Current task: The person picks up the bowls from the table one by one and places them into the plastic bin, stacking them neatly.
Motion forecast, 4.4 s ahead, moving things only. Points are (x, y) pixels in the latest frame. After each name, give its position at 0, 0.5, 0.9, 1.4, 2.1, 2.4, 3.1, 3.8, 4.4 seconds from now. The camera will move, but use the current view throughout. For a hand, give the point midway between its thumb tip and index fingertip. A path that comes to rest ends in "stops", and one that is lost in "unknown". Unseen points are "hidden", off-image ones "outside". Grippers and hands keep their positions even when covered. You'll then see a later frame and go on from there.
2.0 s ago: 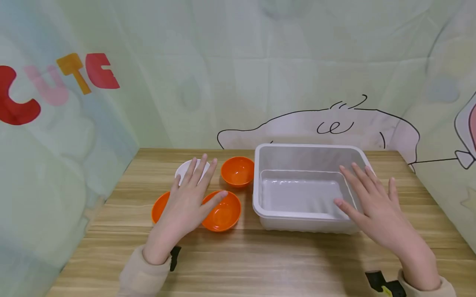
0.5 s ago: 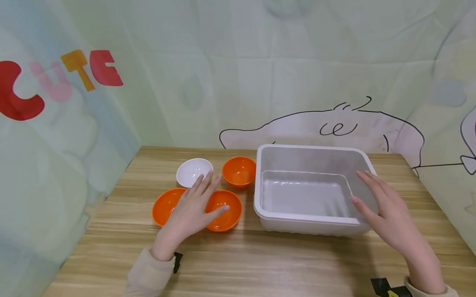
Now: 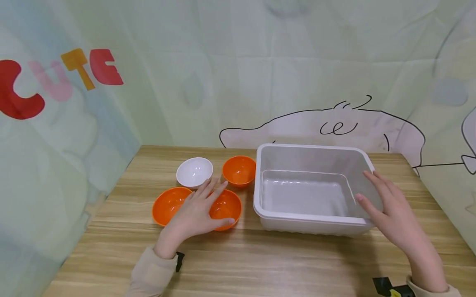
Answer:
right hand: (349, 181) (359, 182) (364, 183) (369, 185) (371, 189) (372, 188) (373, 191) stops

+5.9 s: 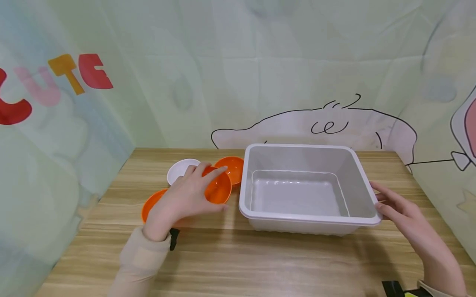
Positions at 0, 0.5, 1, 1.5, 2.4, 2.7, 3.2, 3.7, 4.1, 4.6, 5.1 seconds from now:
orange bowl: (211, 187) (213, 182) (219, 177) (226, 174) (247, 167) (255, 163) (264, 158) (276, 157) (284, 158) (290, 160) (293, 161)
left hand: (219, 187) (221, 182) (226, 178) (233, 176) (253, 170) (261, 166) (270, 157) (282, 157) (289, 158) (295, 160) (299, 161)

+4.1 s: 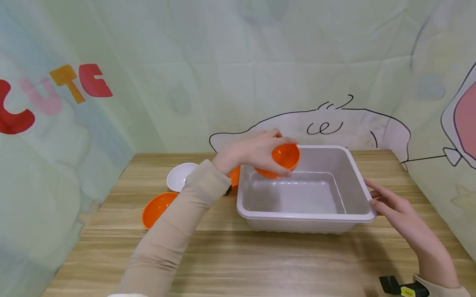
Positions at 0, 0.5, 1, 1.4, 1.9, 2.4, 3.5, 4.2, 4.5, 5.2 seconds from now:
orange bowl: (279, 158) (286, 160) (289, 161) (292, 162) (298, 166) (302, 170) (310, 183) (312, 185) (312, 187) (312, 191)
left hand: (284, 159) (291, 160) (294, 161) (298, 163) (305, 167) (309, 172) (316, 188) (317, 190) (317, 192) (316, 197)

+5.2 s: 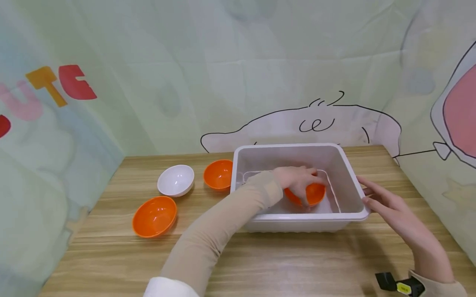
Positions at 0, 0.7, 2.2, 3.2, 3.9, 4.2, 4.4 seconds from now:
left hand: (309, 196) (309, 197) (315, 190) (330, 174) (329, 154) (325, 145) (320, 141)

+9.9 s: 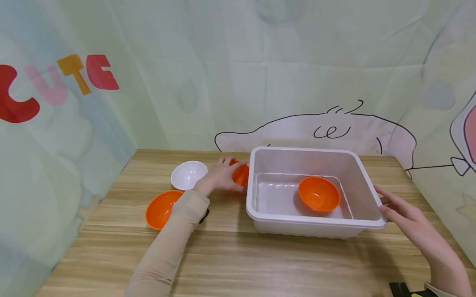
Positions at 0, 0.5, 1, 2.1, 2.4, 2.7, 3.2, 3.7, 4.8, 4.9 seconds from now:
orange bowl: (234, 174) (233, 175) (232, 175) (227, 175) (224, 175) (223, 170) (221, 164) (225, 159) (246, 152) (248, 151)
left hand: (237, 174) (237, 175) (238, 176) (233, 177) (231, 176) (229, 172) (227, 165) (230, 158) (250, 151) (252, 151)

